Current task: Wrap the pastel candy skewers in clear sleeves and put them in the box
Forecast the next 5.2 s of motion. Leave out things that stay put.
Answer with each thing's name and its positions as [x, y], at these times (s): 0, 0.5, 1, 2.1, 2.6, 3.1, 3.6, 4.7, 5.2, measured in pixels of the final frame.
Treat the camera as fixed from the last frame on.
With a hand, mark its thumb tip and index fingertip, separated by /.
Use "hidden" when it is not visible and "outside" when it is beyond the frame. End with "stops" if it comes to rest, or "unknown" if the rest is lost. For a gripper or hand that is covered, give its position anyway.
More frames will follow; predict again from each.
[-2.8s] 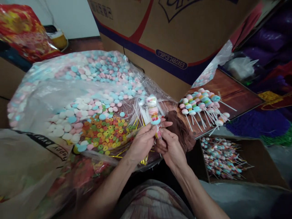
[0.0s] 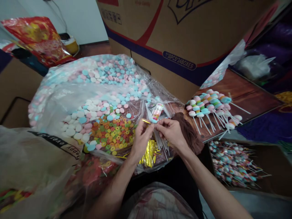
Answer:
sleeved pastel candy skewer: [157, 113] [166, 116] [170, 117] [165, 140] [190, 124] hidden hidden hidden hidden
clear printed candy sleeve: hidden hidden hidden hidden hidden hidden [167, 121] [174, 122] [176, 123]
gold twist tie: [148, 122] [162, 128] [164, 127] [171, 122] [187, 138] hidden hidden hidden hidden
left hand: [155, 123]/[151, 126] [162, 127]/[155, 134] [165, 126]/[164, 129] [164, 117]/[170, 127] [193, 137]/[190, 143] [189, 122]/[187, 127] [169, 117]/[171, 114] [176, 119]/[171, 119] [171, 115]/[166, 119]
right hand: [153, 124]/[157, 128] [164, 128]/[163, 129] [167, 126]/[164, 127] [174, 125]/[172, 128] [187, 146]/[184, 152] [211, 142]/[208, 135] [195, 129]/[191, 128] [184, 125]/[183, 133] [189, 125]/[184, 134]

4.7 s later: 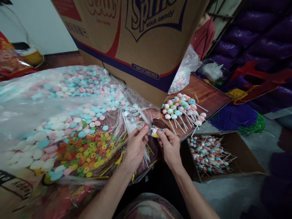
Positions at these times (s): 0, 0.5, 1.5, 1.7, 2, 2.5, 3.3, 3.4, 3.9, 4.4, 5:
pink and blue candy skewer: hidden hidden [171, 118] [166, 126] [164, 128] [164, 131] [166, 129] [165, 128] [162, 132] [160, 132] [158, 132]
clear printed candy sleeve: [150, 130] [151, 131] [140, 126] [140, 124] [140, 123] [140, 123] [140, 125] [140, 124] [141, 125] stops
left hand: [150, 127]/[147, 128] [144, 124]/[142, 128] [129, 119]/[129, 123] [130, 119]/[130, 122] [130, 118]/[130, 122] [131, 118]/[131, 122] [131, 117]/[131, 123] [131, 117]/[131, 123] [131, 117]/[131, 120] [133, 118]/[133, 122] [135, 119]/[135, 123]
right hand: [159, 131]/[159, 138] [163, 130]/[161, 139] [184, 130]/[182, 131] [183, 138]/[181, 139] [183, 140]/[181, 141] [186, 140]/[183, 140] [185, 139]/[184, 139] [185, 139]/[183, 139] [182, 142]/[180, 141] [179, 141]/[177, 143] [177, 142]/[175, 143]

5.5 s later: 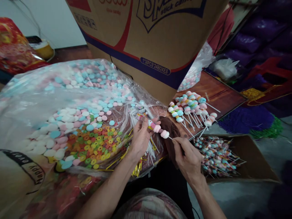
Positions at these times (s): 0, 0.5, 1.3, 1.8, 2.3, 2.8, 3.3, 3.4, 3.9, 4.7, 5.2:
pink and blue candy skewer: [157, 128] [154, 128] [150, 127] [151, 127] [149, 128] [149, 126] [146, 127] [146, 128] [146, 127] [147, 120] [149, 117]
clear printed candy sleeve: [147, 120] [147, 121] [144, 117] [145, 117] [144, 120] [144, 118] [142, 120] [142, 121] [142, 121] [144, 114] [147, 111]
left hand: [148, 116]/[149, 119] [148, 117]/[152, 122] [149, 117]/[155, 122] [153, 120]/[158, 126] [144, 113]/[148, 118] [150, 118]/[156, 125] [142, 115]/[147, 117] [141, 115]/[145, 118] [143, 116]/[149, 120] [155, 123]/[156, 126] [150, 121]/[154, 125]
right hand: [176, 142]/[172, 142] [169, 144]/[167, 148] [160, 142]/[159, 147] [161, 142]/[158, 144] [162, 144]/[159, 146] [157, 140]/[155, 145] [158, 141]/[155, 144] [158, 142]/[156, 144] [155, 138]/[153, 140] [155, 134]/[151, 133] [158, 141]/[156, 148]

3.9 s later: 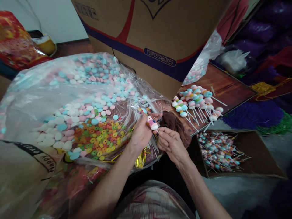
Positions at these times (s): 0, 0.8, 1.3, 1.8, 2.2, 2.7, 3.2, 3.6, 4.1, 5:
pink and blue candy skewer: [150, 120] [151, 113] [153, 111] [154, 110] [154, 107] [153, 109] [151, 111] [154, 110] [150, 110] [114, 102]
clear printed candy sleeve: [146, 114] [148, 107] [151, 104] [153, 105] [153, 103] [152, 105] [149, 106] [154, 110] [150, 111] [114, 103]
left hand: [147, 110]/[153, 114] [159, 116]/[160, 119] [153, 114]/[158, 119] [154, 117]/[155, 123] [154, 117]/[155, 122] [153, 114]/[152, 118] [151, 116]/[150, 120] [154, 117]/[153, 122] [158, 118]/[163, 121] [122, 112]/[120, 120]
right hand: [159, 131]/[156, 133] [159, 127]/[154, 127] [162, 135]/[160, 142] [162, 135]/[160, 141] [163, 131]/[160, 137] [161, 133]/[159, 140] [161, 135]/[159, 142] [162, 129]/[160, 136] [158, 132]/[157, 140] [147, 131]/[143, 131]

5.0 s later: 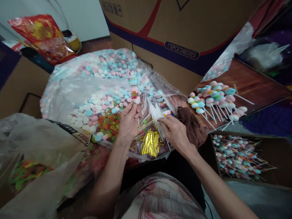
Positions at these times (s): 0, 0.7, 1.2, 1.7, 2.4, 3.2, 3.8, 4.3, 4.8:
pink and blue candy skewer: [135, 91] [139, 101] [140, 102] [144, 101] [159, 105] [162, 103] [165, 103] [174, 109] [243, 126]
clear printed candy sleeve: [135, 92] [139, 101] [140, 102] [144, 101] [159, 105] [162, 104] [165, 104] [174, 110] [243, 126]
gold twist tie: hidden hidden hidden [149, 118] [155, 114] [161, 118] [163, 113] [176, 123] hidden
left hand: [141, 102]/[139, 109] [141, 108]/[138, 112] [141, 110]/[138, 114] [145, 111]/[142, 112] [155, 113]/[152, 117] [161, 116]/[159, 116] [164, 110]/[165, 113] [176, 114]/[177, 123] [165, 113]/[165, 109]
right hand: [161, 123]/[157, 123] [153, 119]/[150, 120] [154, 119]/[152, 121] [155, 117]/[156, 119] [157, 116]/[159, 119] [166, 117]/[162, 120] [166, 117]/[161, 119] [178, 122]/[173, 123] [224, 136]/[215, 136]

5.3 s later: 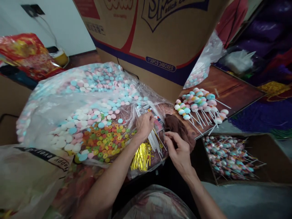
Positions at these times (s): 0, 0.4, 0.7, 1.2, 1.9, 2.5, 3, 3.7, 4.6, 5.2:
clear printed candy sleeve: [157, 123] [157, 123] [156, 122] [157, 126] [158, 123] [156, 123] [157, 122] [160, 121] [150, 117] [149, 120]
white, blue and green candy skewer: [182, 112] [182, 112] [182, 112] [182, 112] [182, 112] [182, 112] [182, 112] [182, 112] [173, 126] [171, 131]
left hand: [154, 118]/[154, 120] [153, 116]/[153, 118] [154, 120]/[156, 122] [153, 120]/[155, 123] [151, 118]/[146, 122] [145, 114]/[145, 121] [140, 114]/[143, 117] [149, 116]/[147, 119] [138, 113]/[140, 117] [137, 114]/[139, 119]
right hand: [167, 138]/[164, 136] [163, 137]/[160, 137] [159, 127]/[158, 126] [159, 123]/[160, 128] [167, 124]/[167, 132] [168, 125]/[170, 134] [170, 123]/[173, 134] [189, 118]/[185, 124] [192, 138]/[188, 138] [190, 140]/[186, 140]

